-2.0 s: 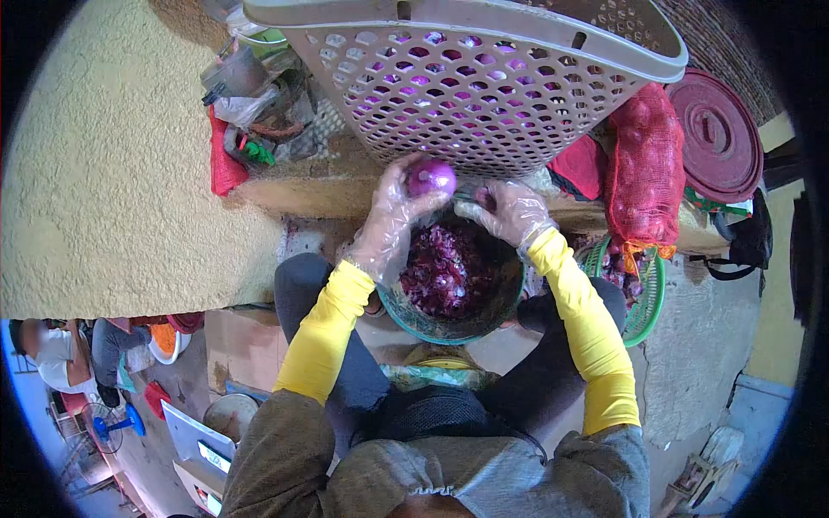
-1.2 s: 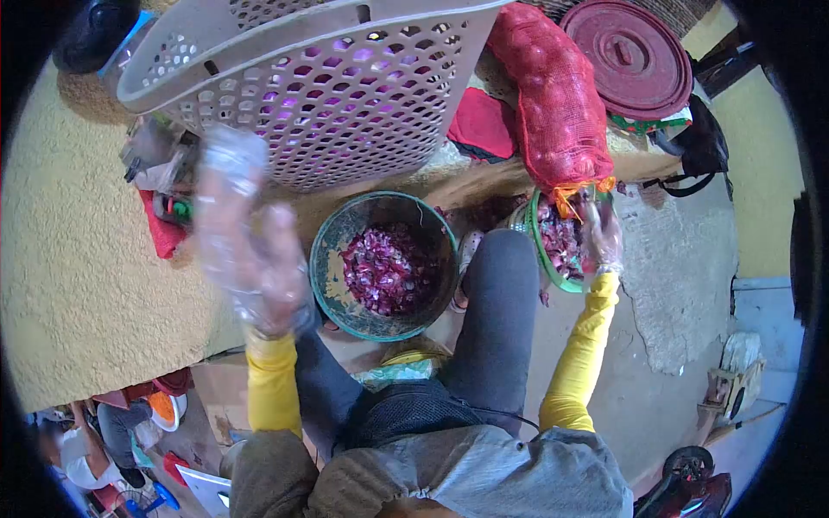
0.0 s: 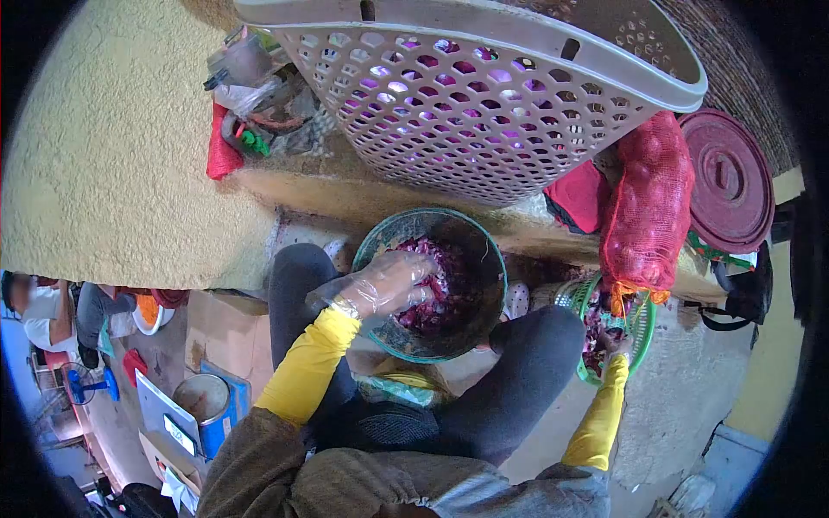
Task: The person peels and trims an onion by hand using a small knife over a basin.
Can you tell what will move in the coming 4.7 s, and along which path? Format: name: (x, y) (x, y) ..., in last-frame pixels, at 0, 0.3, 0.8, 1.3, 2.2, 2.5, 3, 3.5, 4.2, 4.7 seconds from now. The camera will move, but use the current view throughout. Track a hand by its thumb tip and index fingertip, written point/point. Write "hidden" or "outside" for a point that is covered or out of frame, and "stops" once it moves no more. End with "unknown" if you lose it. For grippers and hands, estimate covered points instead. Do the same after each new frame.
dark red onion with skin: (614, 337) (669, 341) (416, 265) (410, 229) (425, 231) (429, 234) (432, 239) (434, 233) (418, 228) (425, 221)
small knife with pink handle: hidden hidden (503, 261) (459, 228) (452, 227) (453, 231) (454, 234) (455, 231) (442, 230) (451, 228)
left hand: (430, 295)/(433, 266) (449, 289)/(453, 260) (417, 245)/(431, 243) (393, 188)/(425, 209) (410, 181)/(450, 211) (413, 184)/(454, 215) (420, 200)/(450, 220) (412, 197)/(438, 208) (398, 200)/(423, 200) (397, 187)/(427, 194)
right hand: (602, 333)/(617, 339) (651, 335)/(675, 328) (499, 270)/(511, 254) (466, 240)/(466, 224) (431, 260)/(476, 222) (426, 267)/(471, 229) (426, 271)/(468, 233) (423, 256)/(453, 222) (412, 250)/(448, 234) (420, 244)/(460, 235)

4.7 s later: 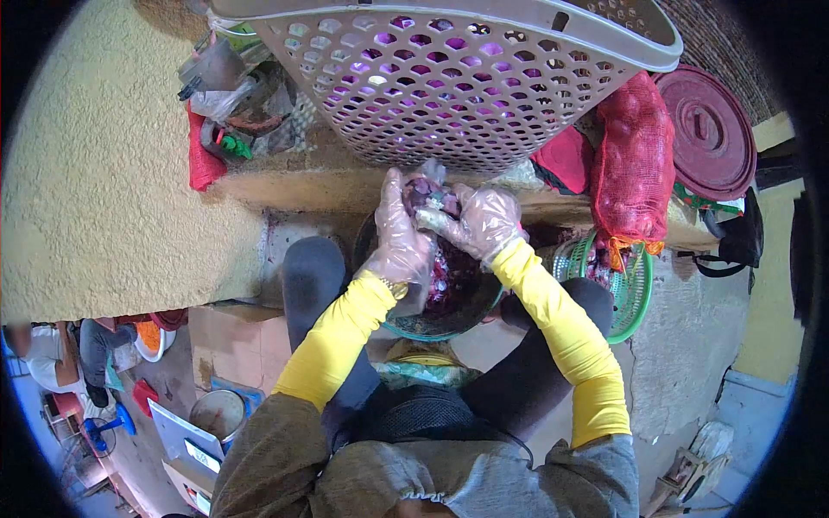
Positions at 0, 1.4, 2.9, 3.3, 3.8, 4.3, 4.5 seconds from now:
dark red onion with skin: (424, 198) (415, 198) (405, 189) (405, 196) (405, 196) (413, 191) (419, 205)
small knife with pink handle: (449, 202) (441, 200) (429, 197) (456, 210) (453, 192) (448, 195) (446, 196)
left hand: (392, 168)/(421, 172) (382, 171)/(420, 178) (364, 166)/(401, 160) (374, 162)/(410, 167) (378, 159)/(407, 167) (387, 161)/(418, 164) (397, 163)/(429, 169)
right hand: (422, 221)/(459, 208) (420, 209)/(444, 213) (414, 206)/(428, 223) (447, 224)/(474, 218) (455, 207)/(462, 199) (427, 228)/(456, 191) (423, 230)/(446, 191)

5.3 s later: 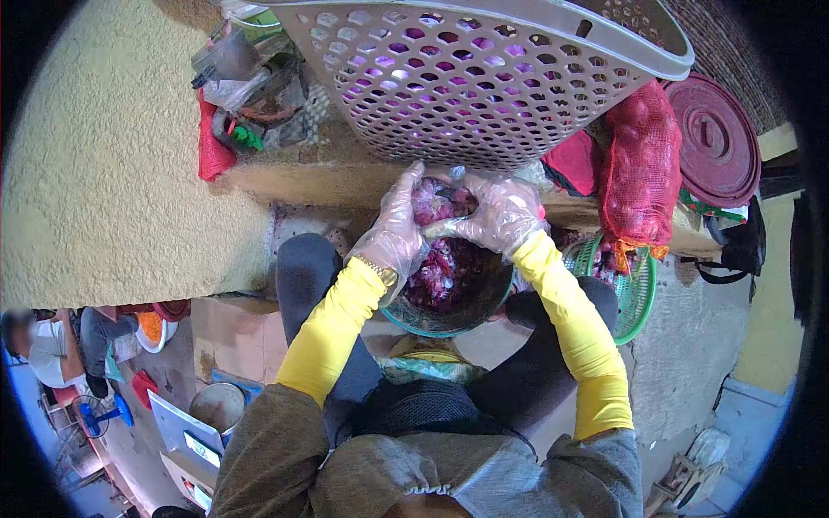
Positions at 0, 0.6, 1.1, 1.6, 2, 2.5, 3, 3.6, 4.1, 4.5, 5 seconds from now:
dark red onion with skin: (434, 202) (432, 205) (428, 206) (431, 207) (434, 207) (421, 202) (439, 208) (431, 202) (421, 197) (433, 205) (417, 190)
small knife with pink handle: (459, 196) (454, 203) (455, 204) (455, 208) (464, 205) (449, 206) (461, 208) (462, 202) (447, 204) (463, 205) (442, 205)
left hand: (419, 162)/(442, 176) (420, 171)/(437, 186) (412, 174)/(440, 172) (409, 169)/(432, 184) (421, 177)/(453, 180) (399, 175)/(423, 182) (429, 169)/(447, 182) (408, 173)/(440, 166) (394, 173)/(421, 175) (423, 171)/(450, 180) (389, 176)/(415, 178)
right hand: (436, 234)/(448, 181) (429, 235)/(454, 199) (436, 234)/(463, 206) (429, 230)/(456, 209) (441, 226)/(469, 206) (425, 226)/(453, 211) (441, 228)/(461, 195) (438, 213)/(460, 202) (423, 220)/(452, 212) (438, 224)/(466, 204) (424, 212)/(442, 216)

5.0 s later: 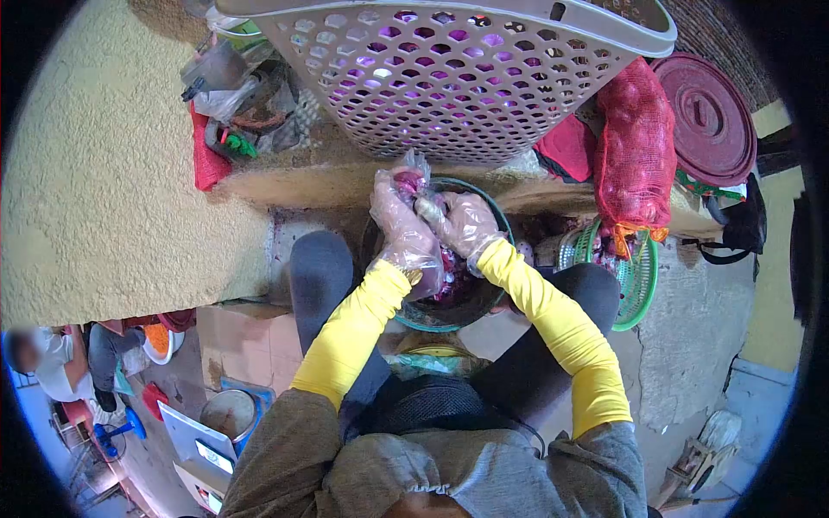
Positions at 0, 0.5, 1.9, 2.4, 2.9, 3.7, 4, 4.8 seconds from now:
dark red onion with skin: (409, 186) (418, 190) (406, 186) (424, 184) (431, 194) (429, 199) (429, 203) (432, 196)
small knife with pink handle: (435, 199) (445, 197) (452, 186) (454, 187) (461, 187) (456, 189) (454, 195) (462, 187)
left hand: (381, 174)/(407, 174) (382, 158)/(421, 169) (353, 153)/(404, 155) (397, 155)/(432, 162) (408, 156)/(447, 166) (401, 154)/(447, 173) (396, 153)/(448, 177) (413, 157)/(454, 173)
right hand: (417, 208)/(437, 211) (425, 201)/(442, 204) (448, 187)/(456, 194) (433, 207)/(471, 193) (443, 211)/(465, 182) (439, 222)/(449, 180) (441, 229)/(462, 188) (447, 220)/(464, 179)

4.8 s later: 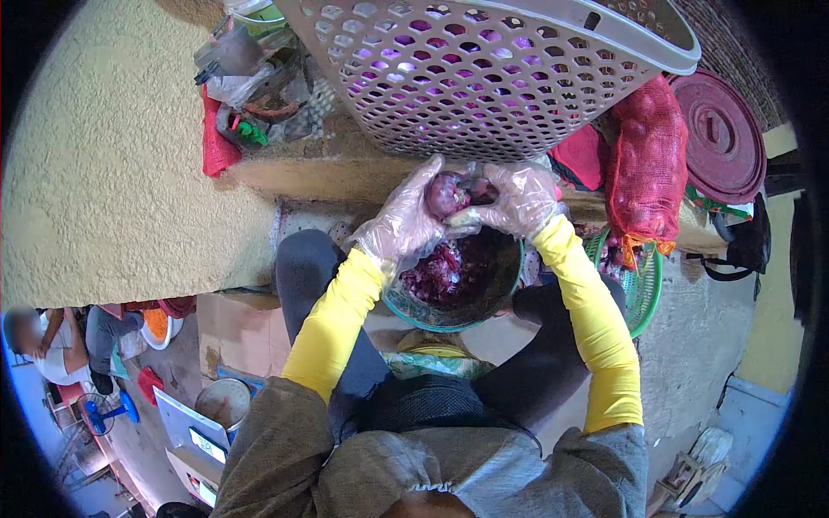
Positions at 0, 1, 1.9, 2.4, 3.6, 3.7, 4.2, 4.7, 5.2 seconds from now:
dark red onion with skin: (447, 196) (446, 210) (445, 204) (442, 191) (430, 181) (433, 184) (439, 211) stops
small knife with pink handle: (478, 188) (472, 203) (470, 202) (469, 197) (470, 191) (472, 192) (474, 208) (467, 212) (468, 202)
left hand: (430, 155)/(471, 173) (434, 155)/(476, 185) (438, 169)/(459, 183) (417, 166)/(452, 161) (398, 144)/(443, 156) (405, 145)/(449, 157) (428, 149)/(466, 191) (428, 155)/(454, 190) (430, 152)/(459, 190)
right hand: (461, 221)/(480, 180) (462, 237)/(489, 195) (447, 229)/(477, 201) (447, 205)/(473, 202) (451, 223)/(485, 202) (452, 219)/(485, 193) (462, 234)/(479, 201) (452, 237)/(476, 216) (450, 230)/(474, 200)

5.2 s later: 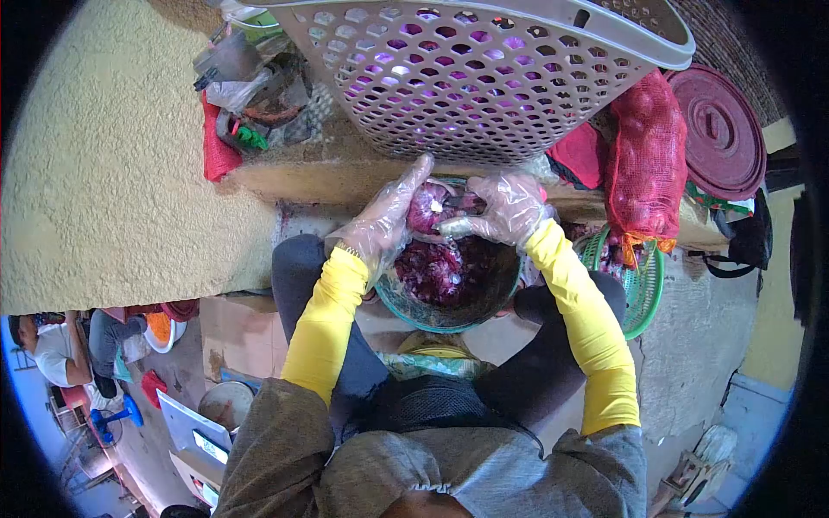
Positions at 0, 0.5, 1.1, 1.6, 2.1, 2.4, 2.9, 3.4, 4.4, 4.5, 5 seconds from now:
dark red onion with skin: (431, 208) (429, 209) (416, 197) (430, 195) (429, 193) (422, 189) (427, 192) (428, 198) (425, 197) stops
small knife with pink handle: (465, 203) (457, 206) (459, 235) (459, 194) (454, 193) (452, 214) (455, 192) (455, 195) (456, 198) (455, 197) (453, 213)
left hand: (426, 154)/(456, 192) (424, 159)/(447, 196) (407, 149)/(439, 177) (410, 151)/(439, 172) (411, 149)/(440, 171) (402, 146)/(432, 161) (407, 145)/(439, 168) (410, 147)/(439, 173) (407, 145)/(435, 172) (407, 146)/(435, 173) (399, 147)/(429, 171)
right hand: (448, 232)/(471, 201) (444, 227)/(467, 215) (443, 258)/(467, 235) (440, 220)/(472, 198) (440, 209)/(460, 198) (438, 229)/(454, 216) (442, 209)/(462, 184) (440, 209)/(462, 205) (439, 225)/(469, 202) (438, 219)/(468, 205) (436, 233)/(463, 224)

